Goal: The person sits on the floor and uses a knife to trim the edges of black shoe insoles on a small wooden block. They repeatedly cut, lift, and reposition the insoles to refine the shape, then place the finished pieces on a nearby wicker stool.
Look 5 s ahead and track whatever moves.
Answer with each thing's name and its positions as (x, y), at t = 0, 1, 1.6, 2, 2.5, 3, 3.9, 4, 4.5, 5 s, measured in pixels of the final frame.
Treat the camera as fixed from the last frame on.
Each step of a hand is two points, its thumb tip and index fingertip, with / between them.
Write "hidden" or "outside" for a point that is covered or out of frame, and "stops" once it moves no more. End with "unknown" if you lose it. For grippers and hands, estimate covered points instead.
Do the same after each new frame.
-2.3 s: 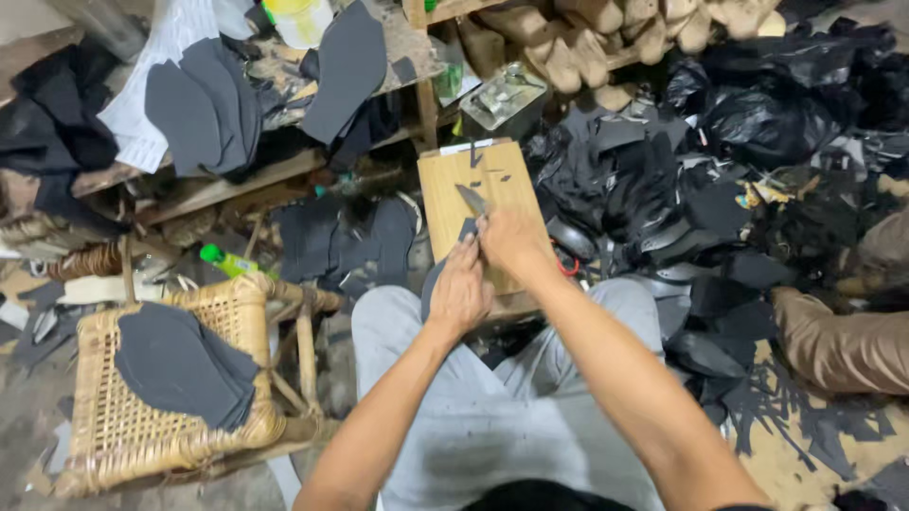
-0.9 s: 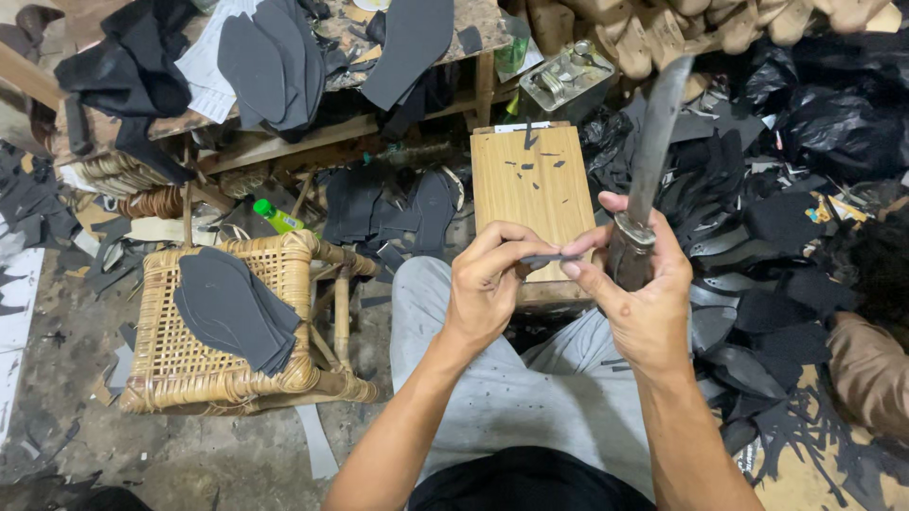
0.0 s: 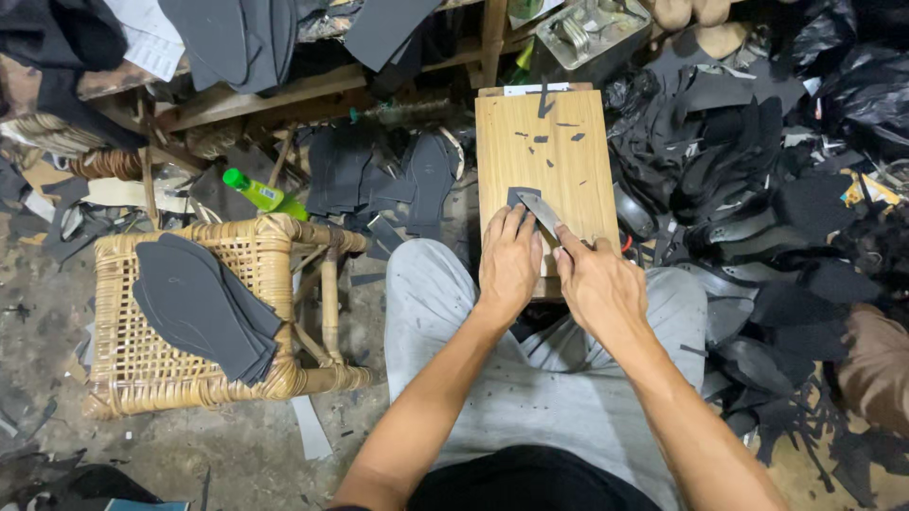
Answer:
knife with dark handle: (555, 229) (557, 224) (567, 229) (559, 190) (560, 223) (566, 202) (577, 196) (590, 219) (580, 236) (577, 236)
black shoe insole: (517, 234) (518, 231) (519, 229) (522, 228) (520, 227) (522, 223) (509, 230) (498, 238) (493, 244) (491, 243)
right hand: (558, 253)/(559, 225) (559, 245)/(562, 220) (570, 255)/(574, 229) (560, 205)/(564, 183) (561, 246)/(565, 219) (570, 217)/(573, 196) (578, 203)/(581, 184) (593, 234)/(597, 214) (583, 258)/(585, 231) (583, 256)/(584, 230)

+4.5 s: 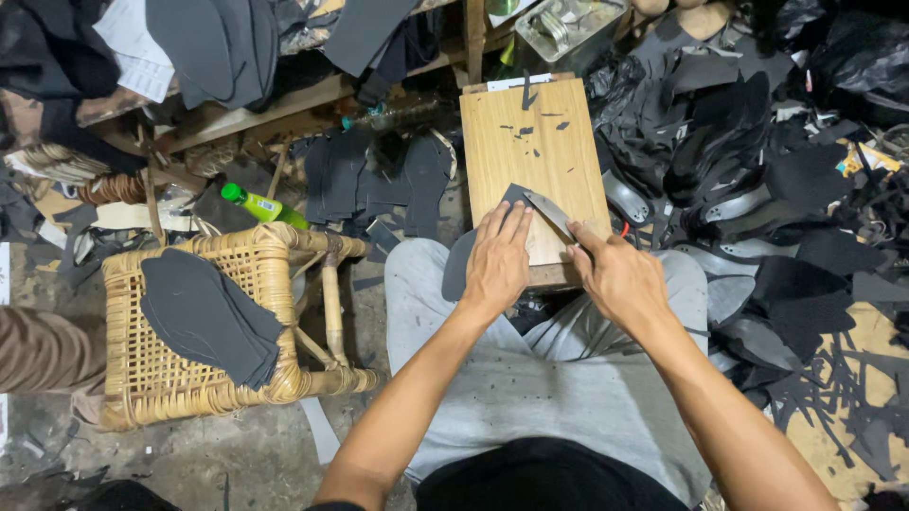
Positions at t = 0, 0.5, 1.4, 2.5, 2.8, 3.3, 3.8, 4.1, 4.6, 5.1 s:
knife with dark handle: (567, 230) (564, 230) (557, 225) (572, 219) (555, 225) (558, 224) (581, 222) (603, 210) (597, 235) (706, 241)
black shoe insole: (483, 244) (481, 243) (481, 244) (482, 243) (481, 245) (481, 242) (486, 234) (515, 267) (505, 292) (394, 294)
left hand: (520, 248)/(524, 209) (521, 252)/(523, 212) (521, 250)/(524, 210) (523, 249)/(524, 209) (523, 249)/(524, 212) (523, 248)/(524, 210) (519, 229)/(480, 176) (528, 282)/(503, 234) (518, 299)/(519, 279) (382, 293)/(382, 276)
right hand: (571, 251)/(572, 225) (571, 249)/(570, 224) (559, 244)/(559, 218) (576, 237)/(578, 215) (558, 241)/(561, 217) (559, 243)/(563, 220) (561, 248)/(572, 220) (547, 270)/(589, 193) (534, 286)/(574, 201) (661, 264)/(687, 238)

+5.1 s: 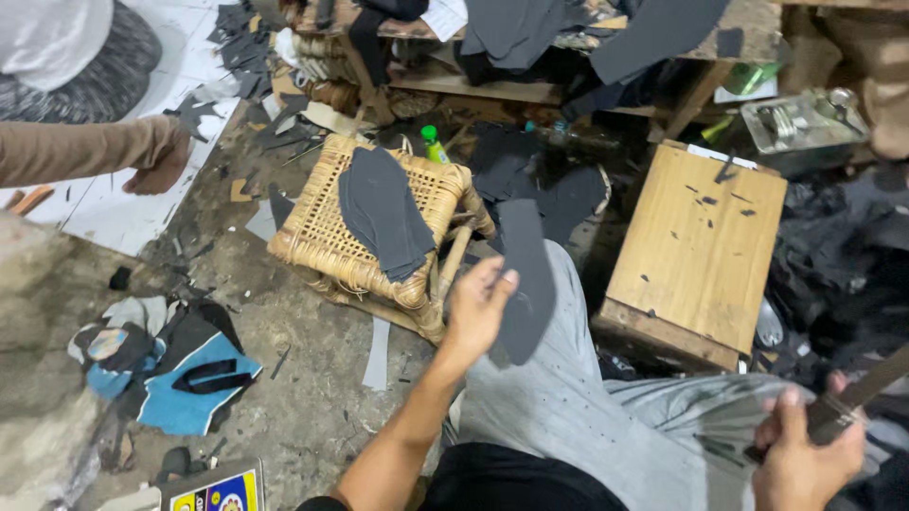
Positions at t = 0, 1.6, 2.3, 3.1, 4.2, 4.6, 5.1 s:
knife with dark handle: (849, 400) (798, 408) (796, 407) (778, 414) (792, 407) (814, 425) (806, 421)
black shoe insole: (524, 281) outside outside stops
black shoe insole: (656, 28) (656, 28) outside outside (629, 439) (628, 466) (629, 492)
left hand: (515, 276)/(519, 262) (537, 15)/outside (643, 62)/(628, 22) outside/(644, 21) (605, 440)/(601, 424) (605, 455)/(607, 435) (607, 479)/(612, 456)
right hand: (783, 397)/(826, 388) (752, 402)/(804, 396) (746, 389)/(804, 379) (734, 398)/(785, 385) (741, 414)/(796, 407) (756, 432)/(812, 428) (752, 432)/(800, 433)

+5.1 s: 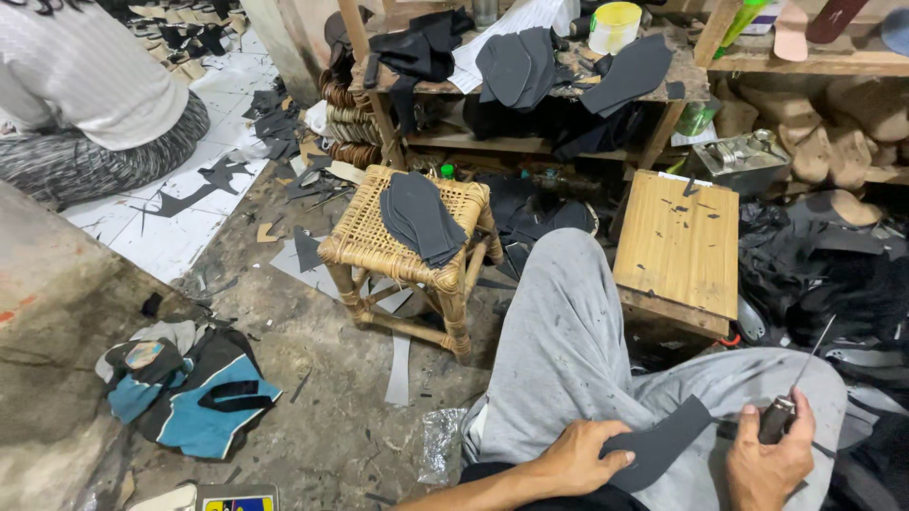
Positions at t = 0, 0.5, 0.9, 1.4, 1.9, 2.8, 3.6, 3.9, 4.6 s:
knife with dark handle: (793, 389) (780, 388) (815, 383) (865, 379) outside (875, 306) (829, 313) (806, 310) (790, 311)
black shoe insole: (653, 446) (665, 480) (637, 476) (612, 414) (612, 347) (641, 259) (573, 239) (642, 289) (656, 206)
left hand: (630, 457)/(632, 439) (631, 483)/(634, 462) (601, 483)/(615, 468) (601, 418)/(615, 407) (583, 337)/(596, 336) (624, 249)/(632, 217) (619, 173)/(608, 174) (634, 268)/(635, 262) (657, 190)/(641, 192)
right hand: (751, 407)/(790, 401) (740, 408)/(789, 389) (760, 399)/(806, 377) (795, 397)/(855, 362) outside (825, 338)/(851, 290) (785, 315)/(818, 304) (769, 315)/(798, 304) (756, 322)/(776, 306)

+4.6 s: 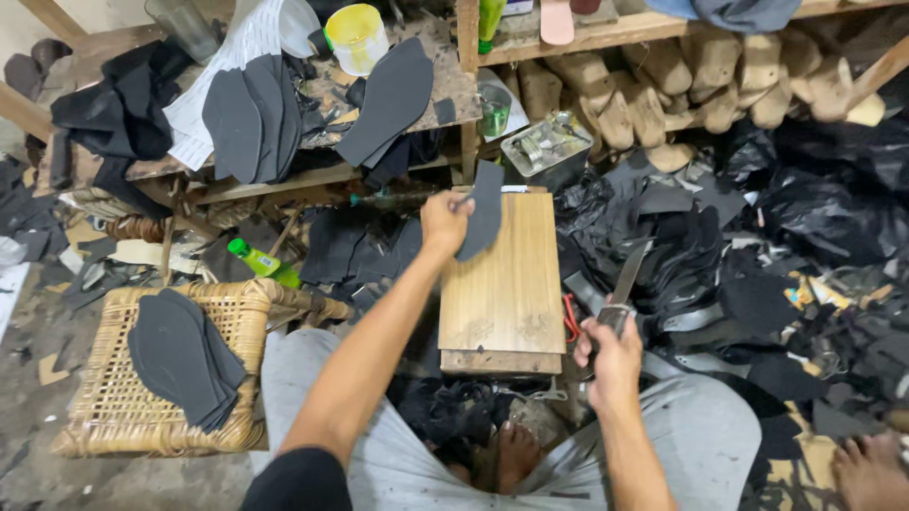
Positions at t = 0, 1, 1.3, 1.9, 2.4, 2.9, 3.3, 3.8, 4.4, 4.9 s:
knife with dark handle: (618, 302) (533, 311) (535, 310) (546, 295) (546, 305) (549, 303) (556, 299) (566, 311) (536, 304) (534, 319)
black shoe insole: (480, 213) (485, 273) (484, 268) (477, 273) (475, 318) (475, 318) (475, 318) (480, 273) (487, 273) (488, 273)
left hand: (475, 197)/(462, 201) (497, 289)/(482, 262) (497, 287)/(482, 261) (469, 312)/(458, 286) (513, 409)/(500, 365) (506, 415)/(494, 368) (509, 397)/(502, 352) (492, 320)/(485, 292) (507, 307)/(484, 273) (489, 285)/(474, 258)
right hand: (591, 324)/(606, 297) (529, 342)/(550, 304) (529, 340)/(551, 304) (535, 325)/(557, 297) (533, 342)/(550, 305) (535, 340)/(552, 302) (542, 334)/(560, 300) (561, 337)/(572, 315) (536, 333)/(549, 299) (531, 346)/(547, 315)

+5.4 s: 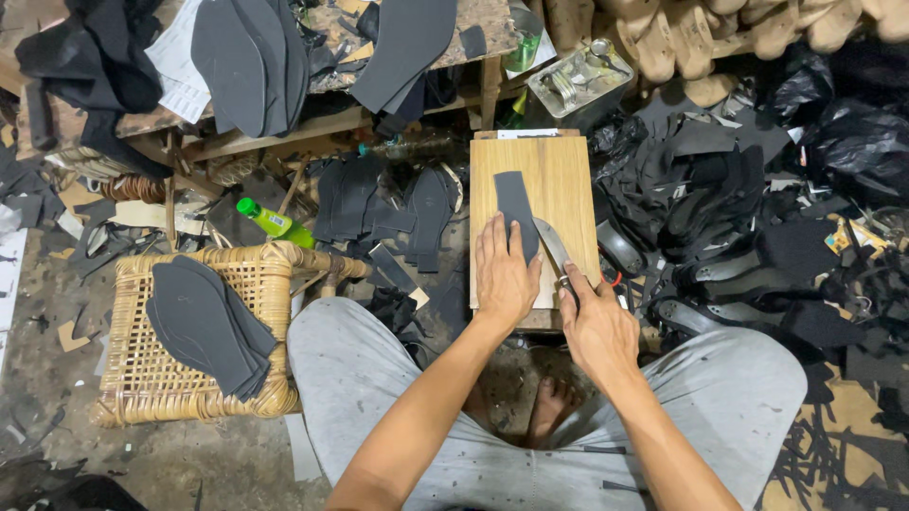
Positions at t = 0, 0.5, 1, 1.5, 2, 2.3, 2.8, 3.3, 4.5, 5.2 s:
knife with dark handle: (564, 268) (562, 263) (558, 255) (555, 249) (548, 243) (545, 238) (542, 232) (538, 226) (526, 212) (523, 211)
black shoe insole: (516, 224) (515, 222) (514, 222) (512, 221) (512, 220) (511, 218) (509, 216) (509, 213) (500, 198) (497, 198)
left hand: (539, 259)/(510, 223) (537, 259)/(515, 223) (538, 262)/(517, 224) (537, 264)/(518, 226) (536, 266)/(517, 228) (536, 265)/(516, 227) (535, 265)/(517, 227) (530, 262)/(517, 226) (519, 226)/(477, 180) (518, 223)/(476, 184)
right hand: (563, 294)/(570, 263) (559, 291)/(567, 261) (556, 285)/(563, 254) (551, 279)/(558, 250) (543, 274)/(552, 244) (539, 269)/(548, 242) (537, 264)/(546, 235) (533, 256)/(542, 228) (517, 235)/(529, 213) (513, 233)/(525, 211)

